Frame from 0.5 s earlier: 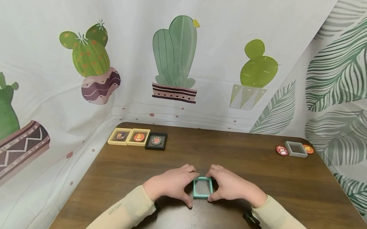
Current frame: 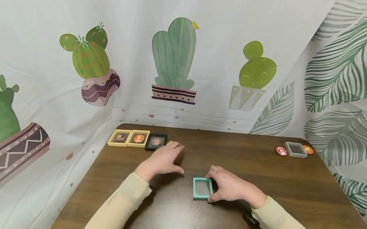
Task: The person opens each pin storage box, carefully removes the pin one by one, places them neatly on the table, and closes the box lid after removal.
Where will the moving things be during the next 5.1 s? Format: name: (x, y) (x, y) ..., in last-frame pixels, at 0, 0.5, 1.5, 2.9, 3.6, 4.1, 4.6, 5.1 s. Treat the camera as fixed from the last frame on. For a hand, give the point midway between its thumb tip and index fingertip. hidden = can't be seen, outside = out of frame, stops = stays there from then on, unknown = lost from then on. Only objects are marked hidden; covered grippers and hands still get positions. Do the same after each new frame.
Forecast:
teal square pin box: (202, 188) (203, 188) (203, 188) (221, 174) (247, 159) (263, 152) (267, 150) (269, 149)
left hand: (180, 158) (167, 144) (160, 143) stops
right hand: (203, 189) (203, 189) (203, 189) (219, 173) (245, 159) (260, 150) (264, 147) (266, 147)

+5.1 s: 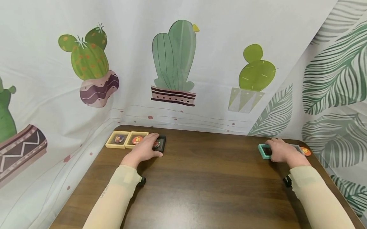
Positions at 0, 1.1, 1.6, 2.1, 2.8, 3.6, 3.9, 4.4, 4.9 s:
black square pin box: (156, 144) hidden hidden (156, 144) (156, 144) (170, 150) (179, 155) (192, 168) (199, 181)
round dark green and red pin: (157, 144) hidden hidden (157, 144) (157, 144) (171, 150) (179, 155) (192, 169) (200, 181)

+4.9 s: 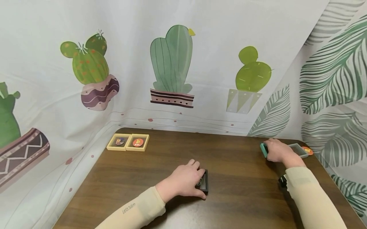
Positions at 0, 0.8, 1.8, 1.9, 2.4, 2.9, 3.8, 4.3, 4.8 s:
black square pin box: (198, 181) (200, 191) (200, 197) stops
round dark green and red pin: (200, 182) hidden (199, 197) stops
left hand: (200, 185) (203, 193) (194, 196) (193, 196) (192, 195) stops
right hand: (262, 148) (262, 148) (262, 148) (262, 148) (262, 148) (261, 148) (249, 148) (225, 158) (206, 178)

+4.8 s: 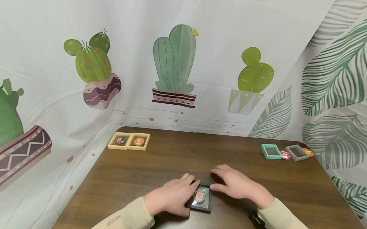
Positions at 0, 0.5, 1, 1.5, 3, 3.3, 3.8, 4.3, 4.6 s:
right hand: (207, 178) (198, 197) (199, 196) (200, 197) (201, 198) (200, 198) (200, 197) stops

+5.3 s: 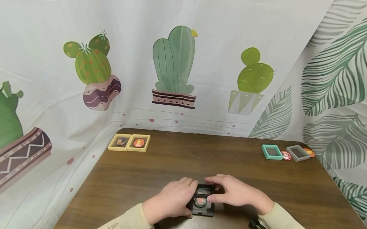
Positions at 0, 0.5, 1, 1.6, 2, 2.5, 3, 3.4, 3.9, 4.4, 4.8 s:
black square pin box: (202, 199) (203, 200) (202, 200) (202, 198) (202, 193) (201, 190) stops
left hand: (191, 199) (191, 196) (193, 196) (193, 194) (193, 190) (192, 187) stops
right hand: (202, 187) (203, 183) (204, 181) (205, 176) (206, 173) (205, 170) (205, 169) (206, 166) (203, 177) (196, 191) (197, 195)

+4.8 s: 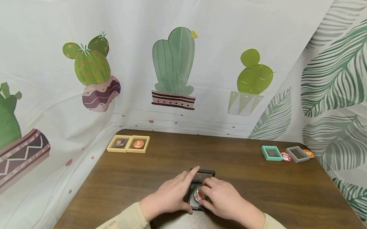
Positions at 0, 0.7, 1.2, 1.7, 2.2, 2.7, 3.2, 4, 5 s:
round dark green and red pin: (200, 195) (200, 194) (200, 194) (200, 194) (200, 194) (200, 194) (202, 191) (212, 178) (237, 157)
right hand: (196, 196) (197, 199) (197, 199) (196, 200) (196, 199) (196, 199) (198, 196) (207, 181) (230, 158)

